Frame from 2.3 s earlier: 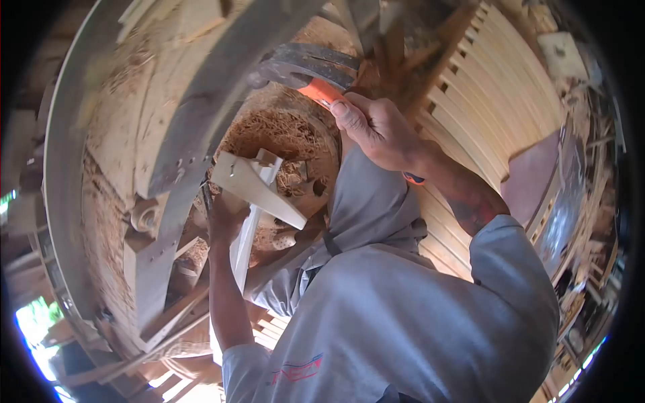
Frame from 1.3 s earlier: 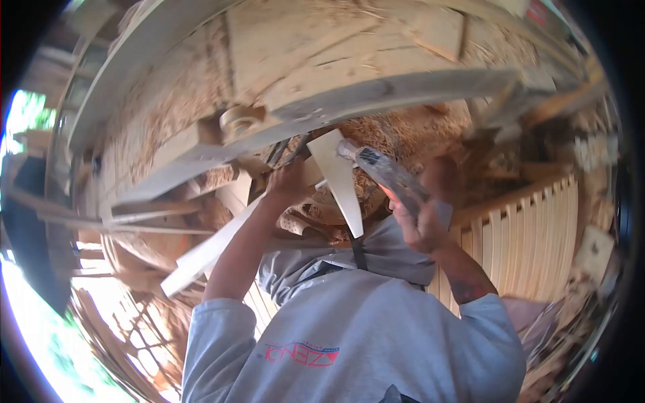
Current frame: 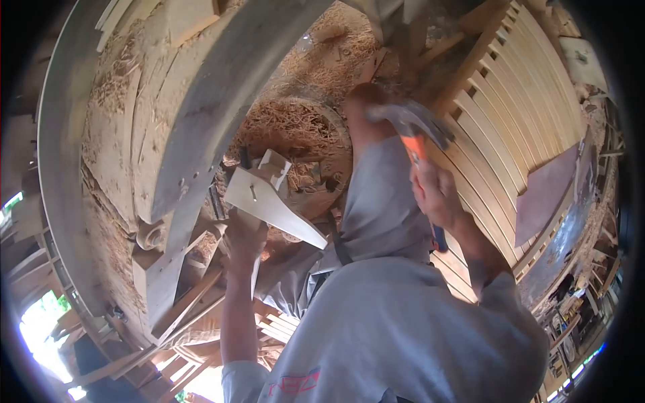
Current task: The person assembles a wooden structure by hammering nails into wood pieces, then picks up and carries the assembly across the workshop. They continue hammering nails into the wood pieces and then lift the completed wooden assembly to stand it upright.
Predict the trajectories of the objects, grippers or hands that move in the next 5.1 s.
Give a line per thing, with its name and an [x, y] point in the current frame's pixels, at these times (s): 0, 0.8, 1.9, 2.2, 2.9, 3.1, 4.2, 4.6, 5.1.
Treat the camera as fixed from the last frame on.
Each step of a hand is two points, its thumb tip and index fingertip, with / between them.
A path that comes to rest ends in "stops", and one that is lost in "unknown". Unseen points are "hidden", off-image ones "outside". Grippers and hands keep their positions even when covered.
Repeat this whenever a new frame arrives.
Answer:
claw hammer with orange and blue handle: [415, 149] [393, 166] [225, 285] [235, 235] outside [229, 268] [244, 239] [155, 375] [168, 326]
pale wooden slat assembly with tapered end pieces: [264, 207] [256, 206] [235, 259] [233, 271] [240, 274] [239, 275] [238, 267] stops
left hand: [264, 216]/[238, 201] [260, 217]/[230, 197] [246, 218]/[229, 202] [240, 219]/[225, 204] [248, 220]/[233, 204] [249, 221]/[234, 203] [251, 214]/[232, 197] [252, 214]/[236, 196] [255, 212]/[234, 191]
right hand: [424, 158]/[417, 181] [404, 177]/[401, 193] [277, 248]/[267, 231] [270, 207]/[284, 198] [203, 378]/[227, 309] [271, 236]/[288, 220] [279, 209]/[292, 191] [203, 321]/[246, 271] [220, 254]/[255, 239]

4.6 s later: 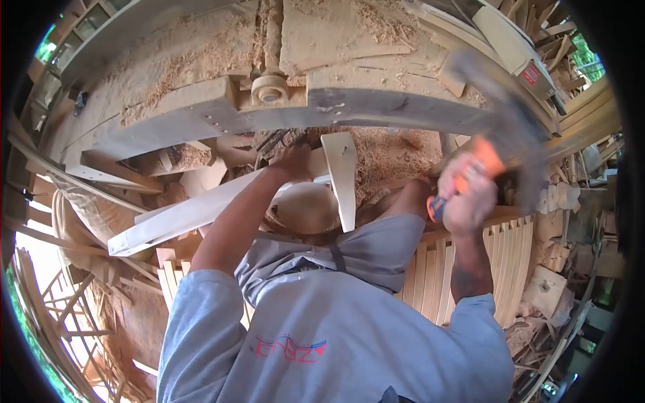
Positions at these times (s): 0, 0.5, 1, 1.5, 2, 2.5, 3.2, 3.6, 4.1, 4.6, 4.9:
claw hammer with orange and blue handle: [486, 157] [442, 150] [397, 180] [378, 184] [369, 182] [371, 180] [434, 298] stops
pale wooden slat assembly with tapered end pieces: [244, 193] [244, 194] [244, 191] [244, 191] [247, 185] [245, 185] [293, 201] [325, 202] [294, 245] [227, 246] [233, 270]
left hand: [307, 176]/[305, 154] [310, 177]/[309, 150] [310, 179]/[308, 155] [312, 176]/[308, 155] [311, 175]/[309, 148] [313, 173]/[313, 144] [307, 212]/[310, 182] [300, 230]/[300, 211] [293, 285]/[260, 247] [249, 284]/[213, 260] [239, 281]/[207, 266]
right hand: [476, 172]/[448, 181] [438, 164]/[420, 179] [401, 187]/[387, 173] [390, 183]/[383, 183] [374, 182]/[377, 188] [374, 182]/[373, 191] [426, 302]/[431, 305] [328, 284]/[328, 254] [378, 336]/[383, 315] [273, 317]/[270, 298] [329, 325]/[325, 313]

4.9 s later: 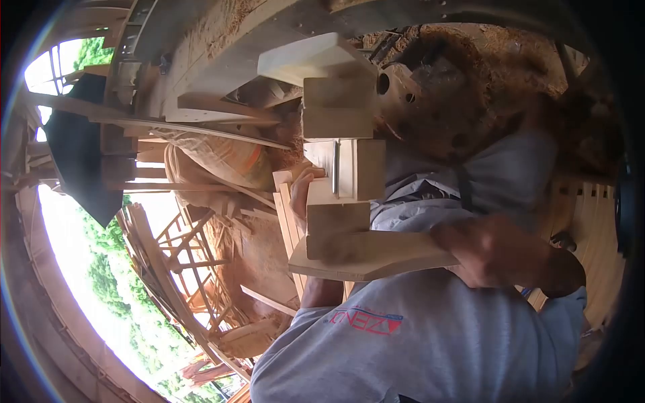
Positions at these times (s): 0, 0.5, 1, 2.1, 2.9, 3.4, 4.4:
pale wooden slat assembly with tapered end pieces: [338, 171] [355, 152] [339, 163] [221, 178] [218, 181] [215, 205] [228, 181]
left hand: [347, 189]/[310, 171] [371, 175]/[337, 163] [345, 187]/[313, 179] [228, 214]/[228, 201] [199, 244]/[217, 215] [212, 239]/[218, 225] [250, 218]/[233, 202]
right hand: [446, 255]/[444, 236] [533, 270]/[538, 244] [431, 225]/[427, 210] [262, 223]/[259, 207] [245, 151]/[245, 125] [217, 183]/[227, 146] [266, 165]/[259, 146]

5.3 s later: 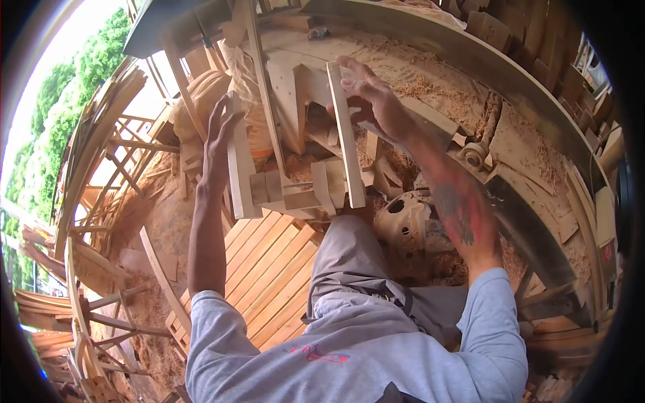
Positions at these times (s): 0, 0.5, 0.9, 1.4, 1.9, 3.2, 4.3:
pale wooden slat assembly with tapered end pieces: [297, 186] [294, 191] [298, 180] [315, 167] [318, 163] [308, 179] [275, 96]
left hand: [241, 129]/[247, 112] [249, 138]/[251, 135] [259, 132]/[261, 120] [283, 110]/[286, 100] [290, 104]/[295, 93] [269, 182]/[271, 168] [278, 128]/[280, 145]
right hand: [346, 83]/[340, 63] [330, 110]/[347, 84] [333, 100]/[357, 76] [358, 90]/[365, 88] [372, 87]/[388, 78] [366, 188]/[363, 152] [300, 112]/[326, 86]

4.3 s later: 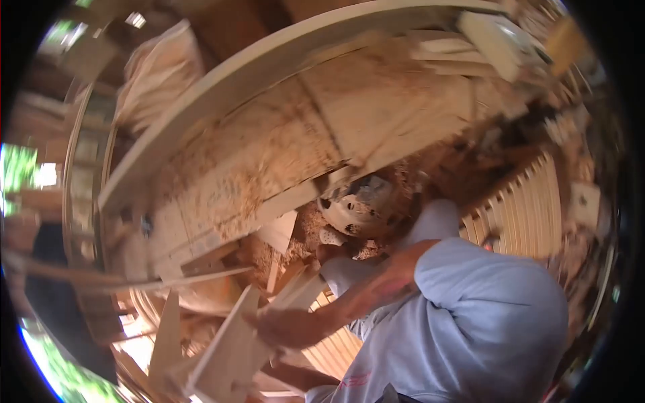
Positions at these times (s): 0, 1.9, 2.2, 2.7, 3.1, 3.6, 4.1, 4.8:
claw hammer with orange and blue handle: [489, 245] [489, 245] [474, 261] hidden hidden hidden [243, 153] [232, 177]
pale wooden slat assembly with tapered end pieces: [237, 338] [486, 220] [506, 206] [496, 238] [445, 297] [326, 348] [290, 351] [266, 340]
left hand: [255, 331]/[260, 321] [503, 177]/[484, 192] [501, 174]/[482, 190] [497, 196]/[476, 220] [444, 255]/[432, 255] [287, 330]/[308, 316] [250, 338]/[273, 327] [236, 331]/[262, 325]
right hand: [271, 346]/[251, 322] [493, 247]/[494, 238] [472, 265]/[476, 257] [485, 232]/[487, 236] [488, 183]/[491, 183] [428, 184]/[434, 179] [240, 175]/[239, 165] [227, 195]/[230, 185]

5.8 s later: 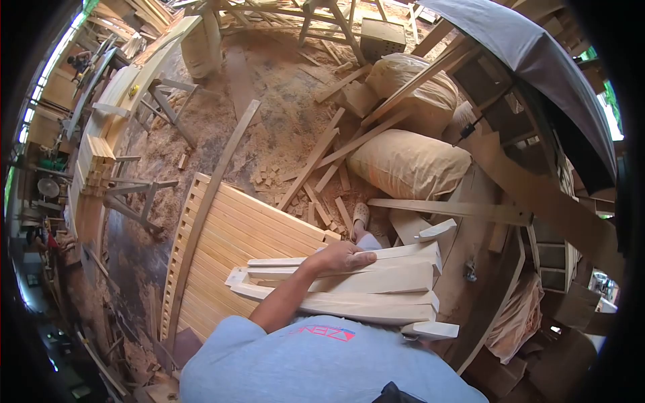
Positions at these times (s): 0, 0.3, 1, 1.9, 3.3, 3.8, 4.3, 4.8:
claw hammer with orange and blue handle: hidden hidden hidden hidden [120, 75] [83, 147] [63, 180] [58, 200]
pale wooden slat assembly with tapered end pieces: [351, 284] [371, 224] [309, 132] [219, 62] [152, 101] [141, 172] [115, 211] [104, 244]
left hand: [373, 253]/[360, 263] [393, 189]/[379, 206] [304, 103]/[301, 129] [205, 56]/[216, 67] [142, 114]/[150, 119] [138, 181]/[151, 173] [108, 225]/[121, 223] [98, 260]/[111, 257]
right hand: [486, 195]/[487, 198] [474, 148]/[478, 152] [450, 117]/[456, 123] [268, 23]/[273, 22] [127, 75]/[118, 89] [86, 148]/[87, 162] [63, 179]/[72, 182] [60, 198]/[69, 198]

